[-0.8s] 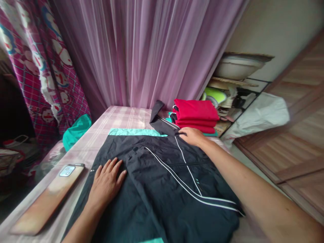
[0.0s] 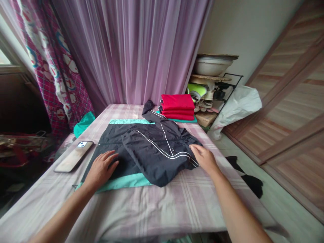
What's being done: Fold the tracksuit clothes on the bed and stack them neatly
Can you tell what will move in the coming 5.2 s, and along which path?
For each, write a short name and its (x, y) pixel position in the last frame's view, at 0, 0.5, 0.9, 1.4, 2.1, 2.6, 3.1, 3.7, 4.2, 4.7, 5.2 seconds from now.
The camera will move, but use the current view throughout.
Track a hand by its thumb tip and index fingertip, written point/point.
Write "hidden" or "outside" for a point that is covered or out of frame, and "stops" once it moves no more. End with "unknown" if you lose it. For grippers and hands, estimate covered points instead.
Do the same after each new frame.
dark tracksuit jacket with teal panels: (144, 150) (140, 149) (138, 148) (138, 151) (148, 135) (151, 139) (154, 145) (151, 145) (146, 143) (150, 145) (151, 146)
left hand: (119, 162)/(119, 156) (119, 176)/(121, 174) (120, 180)/(122, 173) (100, 185)/(113, 176) (104, 135)/(105, 131) (101, 150)/(96, 145) (100, 157)/(101, 150) (125, 153)/(125, 152) (125, 152)/(122, 153) (124, 151)/(122, 152) (118, 152)/(119, 146)
right hand: (192, 147)/(188, 147) (153, 154)/(156, 151) (204, 119)/(202, 122) (233, 130)/(233, 133) (182, 101)/(183, 100) (189, 152)/(188, 150) (197, 160)/(196, 155) (165, 123)/(170, 118) (163, 111)/(165, 108) (170, 150)/(170, 144) (181, 157)/(180, 150)

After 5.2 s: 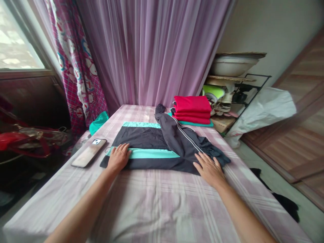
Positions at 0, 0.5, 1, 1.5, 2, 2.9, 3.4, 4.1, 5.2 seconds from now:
left hand: (130, 151)/(130, 145) (150, 157)/(150, 148) (159, 162)/(159, 153) (159, 164)/(159, 154) (171, 129)/(173, 130) (154, 120)/(152, 123) (113, 152)/(120, 149) (104, 153)/(114, 148) (137, 152)/(131, 142)
right hand: (195, 163)/(194, 155) (194, 162)/(194, 154) (192, 157)/(192, 153) (183, 158)/(182, 150) (195, 157)/(192, 155) (200, 158)/(197, 152) (208, 160)/(201, 156) (214, 163)/(206, 155) (185, 150)/(186, 142)

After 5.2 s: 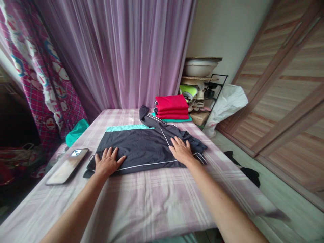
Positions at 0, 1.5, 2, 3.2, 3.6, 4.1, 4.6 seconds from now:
dark tracksuit jacket with teal panels: (145, 148) (145, 153) (146, 154) (151, 153) stops
left hand: (124, 156)/(117, 148) (111, 126)/(110, 126) (96, 151)/(104, 151) (138, 133)/(134, 126) (137, 133)/(133, 128) unknown
right hand: (170, 146)/(170, 139) (163, 119)/(164, 121) (176, 143)/(179, 146) (177, 143)/(174, 143) (177, 144)/(174, 145) (178, 144)/(174, 144) (177, 140)/(175, 140)

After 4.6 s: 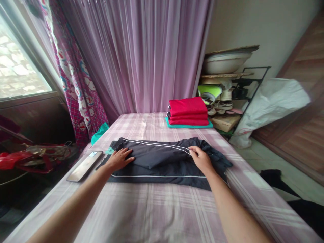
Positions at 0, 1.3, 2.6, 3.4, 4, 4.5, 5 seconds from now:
left hand: (133, 156)/(133, 149) (136, 152)/(138, 149) (145, 157)/(142, 148) (154, 150)/(153, 145) (132, 154)/(132, 146) (133, 153)/(132, 146) unknown
right hand: (191, 150)/(188, 149) (174, 143)/(173, 139) (186, 142)/(189, 140) (166, 153)/(167, 148) (165, 153)/(167, 148) (167, 146)/(169, 140) (161, 148)/(163, 140)

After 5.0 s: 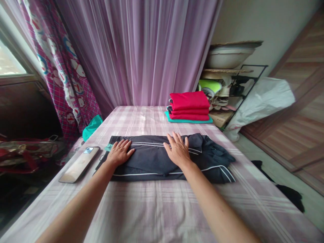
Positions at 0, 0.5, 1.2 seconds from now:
right hand: (165, 144)/(166, 135) (159, 141)/(159, 136) (188, 136)/(192, 135)

